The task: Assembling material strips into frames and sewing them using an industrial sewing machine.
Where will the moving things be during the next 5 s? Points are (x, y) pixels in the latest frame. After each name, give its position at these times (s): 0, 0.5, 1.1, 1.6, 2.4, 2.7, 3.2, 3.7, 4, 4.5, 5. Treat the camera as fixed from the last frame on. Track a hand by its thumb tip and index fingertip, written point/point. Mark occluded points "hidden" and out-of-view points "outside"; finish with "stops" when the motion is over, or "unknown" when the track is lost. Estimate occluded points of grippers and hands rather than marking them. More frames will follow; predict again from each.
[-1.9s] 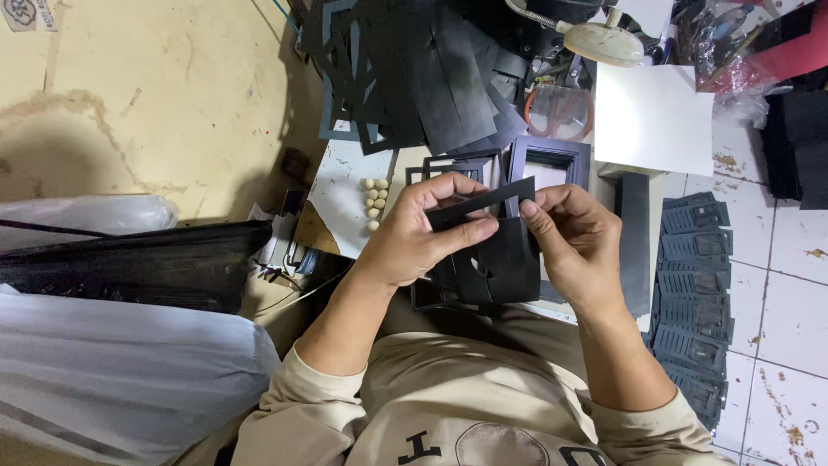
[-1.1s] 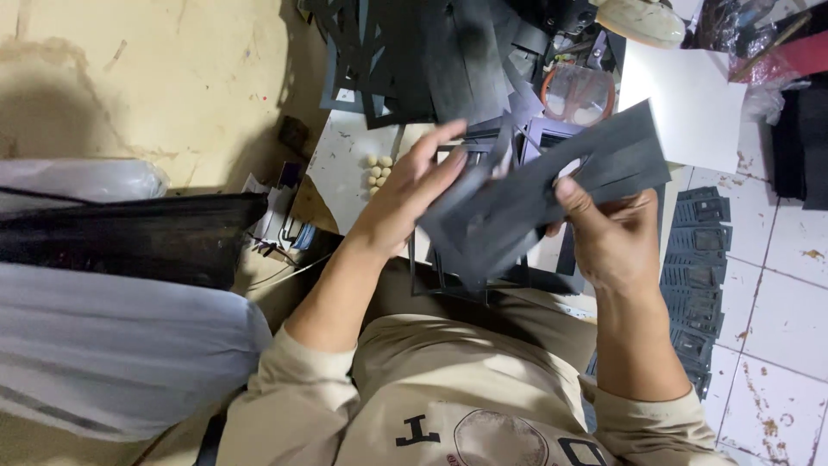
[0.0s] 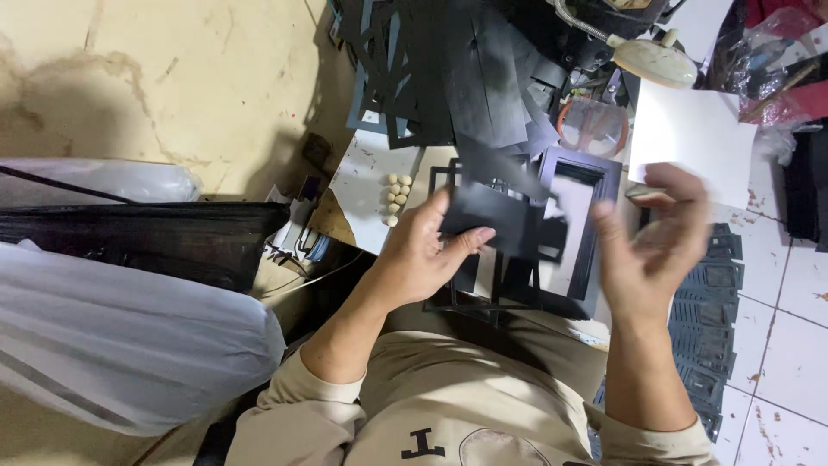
wide black frame cutout: (498, 217) (527, 237) (520, 240) (527, 241) (530, 239) (527, 232) (514, 260) (382, 169) (357, 181) (391, 174) (462, 157)
black slit panel with oval hole: (502, 223) (534, 247) (525, 248) (539, 252) (562, 229) (567, 233) (595, 204) (576, 192) (481, 216) (471, 204) (481, 233)
left hand: (488, 239)/(483, 210) (512, 215)/(514, 221) (520, 187)/(519, 217) (526, 186)/(524, 210) (497, 192)/(498, 217) (498, 175)/(500, 195) (512, 217)/(514, 203) (338, 162)/(349, 154) (290, 171)/(300, 161) (351, 172)/(355, 152) (501, 179)/(498, 173)
right hand: (595, 202)/(651, 170) (508, 231)/(539, 197) (520, 217)/(530, 216) (522, 220)/(524, 219) (519, 217)/(522, 201) (527, 223)/(526, 225) (610, 166)/(624, 156) (624, 157)/(633, 139) (502, 174)/(511, 149) (498, 170)/(500, 160) (503, 207)/(511, 183)

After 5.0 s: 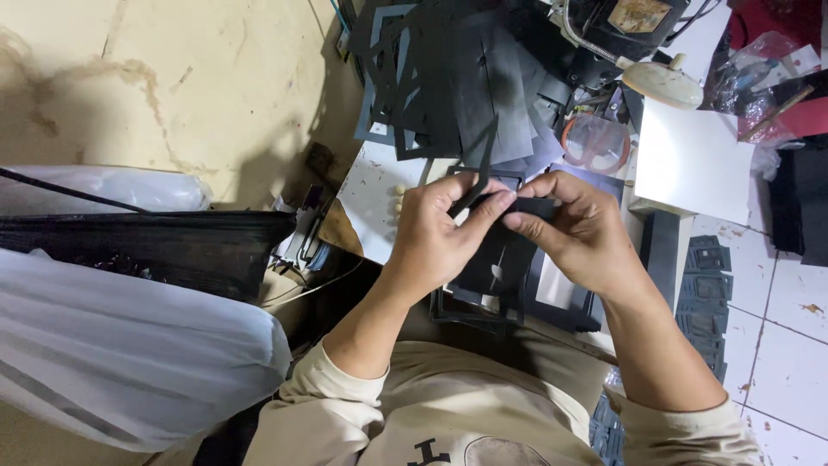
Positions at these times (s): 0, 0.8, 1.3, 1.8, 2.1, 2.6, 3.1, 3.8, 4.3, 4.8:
wide black frame cutout: (472, 175) (425, 123) (396, 125) (287, 122) (240, 115) (412, 152) (397, 159) (479, 212) (680, 260) (571, 245)
black slit panel with oval hole: (498, 252) (488, 241) (479, 231) (462, 231) (471, 240) (494, 238) (488, 223) (513, 223) stops
left hand: (511, 197)/(507, 191) (461, 123)/(467, 130) (440, 125)/(444, 130) (366, 124)/(361, 114) (332, 124)/(331, 157) (439, 137)/(449, 137) (429, 145)/(431, 162) (472, 225)/(492, 227) (632, 242)/(633, 232) (543, 212)/(534, 198)
right hand: (508, 224)/(517, 200) (567, 179)/(536, 154) (501, 234)/(500, 192) (500, 248)/(503, 229) (500, 250)/(503, 239) (532, 249)/(533, 232) (500, 232)/(501, 233) (537, 261)/(549, 193) (697, 302)/(706, 295) (602, 251)/(605, 237)

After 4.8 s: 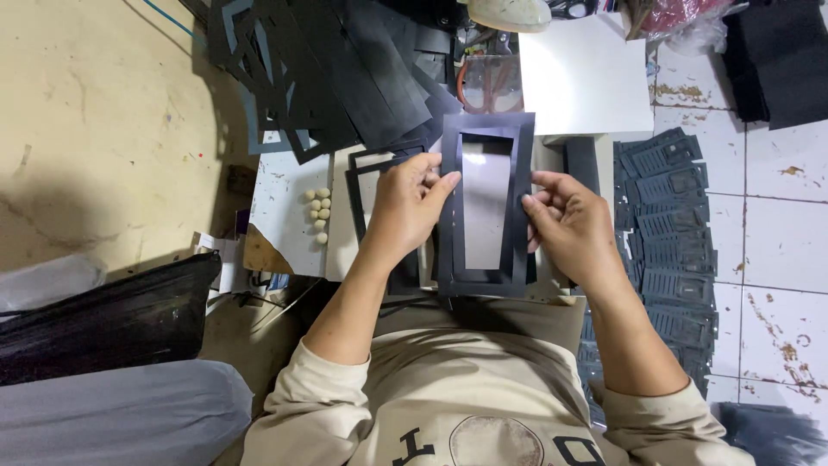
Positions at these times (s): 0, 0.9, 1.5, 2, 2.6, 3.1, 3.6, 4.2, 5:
wide black frame cutout: (486, 205) (492, 206) (492, 207) (493, 204) (492, 202) (489, 199) (489, 199) (477, 192) (477, 179)
stack of wide black frames: (489, 210) (492, 209) (492, 210) (494, 204) (492, 202) (489, 199) (489, 199) (477, 192) (477, 179)
left hand: (452, 177)/(443, 162) (465, 203)/(442, 181) (464, 219)/(441, 205) (486, 227)/(449, 210) (468, 227)/(443, 179) (467, 295)/(472, 263) (481, 246)/(459, 177) (466, 202)/(439, 151) (502, 301)/(488, 260)
right hand: (529, 196)/(531, 178) (514, 203)/(538, 166) (519, 198)/(542, 155) (515, 203)/(555, 160) (518, 207)/(538, 154) (498, 307)/(501, 250) (509, 251)/(527, 188) (505, 191)/(522, 153) (532, 205)/(532, 171)

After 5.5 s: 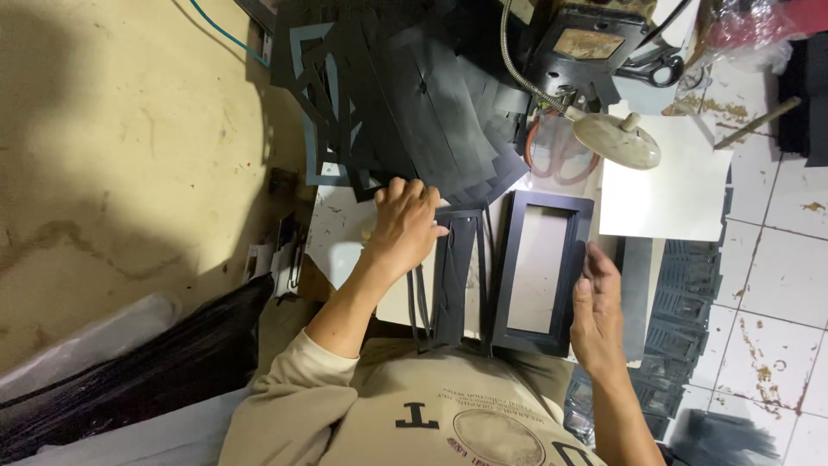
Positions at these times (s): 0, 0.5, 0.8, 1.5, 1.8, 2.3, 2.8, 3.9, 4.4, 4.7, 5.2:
bunch of thin black frames: (449, 278) (447, 274) (451, 282) (441, 267) (429, 272) stops
wide black frame cutout: hidden hidden hidden hidden hidden hidden (355, 85) (471, 216) (457, 199) (482, 219) (477, 227)
black rectangular strip: hidden hidden hidden hidden hidden hidden (361, 92) (471, 224) (453, 192) (475, 208) (482, 224)
left hand: (441, 233)/(431, 208) (445, 222)/(440, 199) (447, 233)/(446, 218) (429, 198)/(411, 161) (383, 196)/(368, 177) (391, 81)/(351, 51) (369, 55)/(335, 43) (490, 250)/(500, 248) (435, 135)/(447, 122) (487, 237)/(475, 233) (491, 235)/(478, 244)
right hand: (582, 282)/(593, 247) (483, 259)/(503, 221) (460, 248)/(498, 186) (463, 229)/(479, 178) (450, 237)/(461, 194) (454, 240)/(476, 252) (464, 241)/(475, 243) (523, 181)/(504, 200) (486, 241)/(488, 259) (501, 220)/(489, 239) (510, 227)/(502, 236)

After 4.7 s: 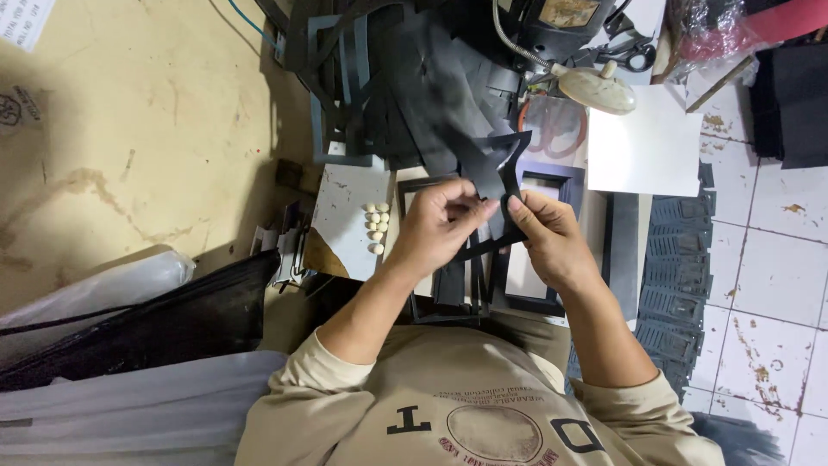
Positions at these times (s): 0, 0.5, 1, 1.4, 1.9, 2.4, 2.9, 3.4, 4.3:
wide black frame cutout: (492, 192) (486, 201) (495, 192) (489, 193) (484, 205) (489, 196) (555, 198) (539, 196) (521, 228)
black rectangular strip: (485, 181) (491, 199) (485, 190) (481, 196) (412, 153) (430, 178) (444, 167) (466, 208) (477, 201)
left hand: (497, 208)/(485, 206) (501, 206)/(488, 217) (496, 201)/(490, 209) (491, 201)/(490, 202) (418, 151)/(420, 151) (441, 212)/(436, 219) (449, 196)/(423, 156) (494, 205)/(488, 209) (487, 226)/(481, 234)
right hand: (510, 193)/(498, 212) (518, 202)/(511, 212) (526, 200)/(515, 210) (514, 231)/(509, 241) (518, 242)/(511, 248) (531, 230)/(521, 229) (592, 262)/(589, 253) (568, 242)/(573, 221) (542, 283)/(546, 263)

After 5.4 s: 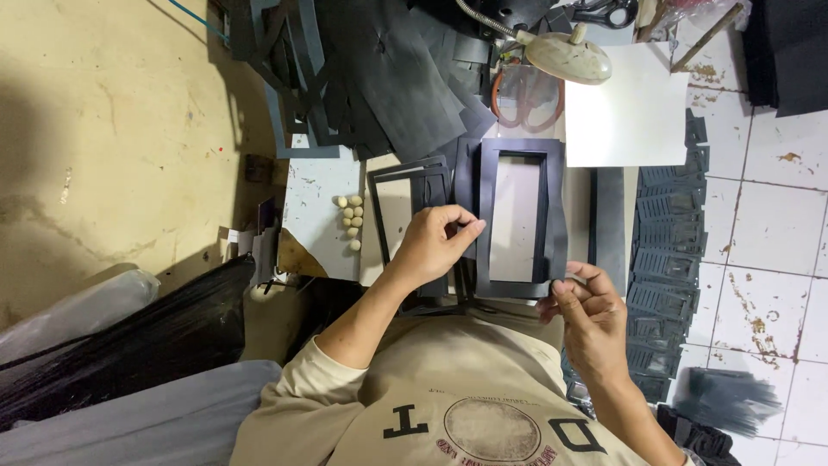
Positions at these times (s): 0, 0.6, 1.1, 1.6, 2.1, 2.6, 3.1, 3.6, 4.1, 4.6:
black rectangular strip: (463, 181) (455, 175) (433, 122) (430, 157) (450, 194) (562, 253) (603, 225) (599, 210) (604, 217) (604, 217)
left hand: (475, 228)/(478, 231) (471, 219)/(462, 221) (501, 168)/(473, 168) (470, 205)/(448, 210) (454, 209)/(452, 172) (566, 286)/(557, 258) (521, 232)/(507, 190) (490, 239)/(462, 180) (489, 219)/(462, 170) (486, 242)/(463, 203)
right hand: (560, 285)/(568, 265) (544, 290)/(567, 256) (516, 176)/(548, 170) (507, 248)/(526, 204) (513, 291)/(509, 276) (598, 261)/(592, 239) (614, 235)/(620, 214) (585, 226)/(629, 191) (571, 212)/(570, 186) (576, 236)/(566, 206)

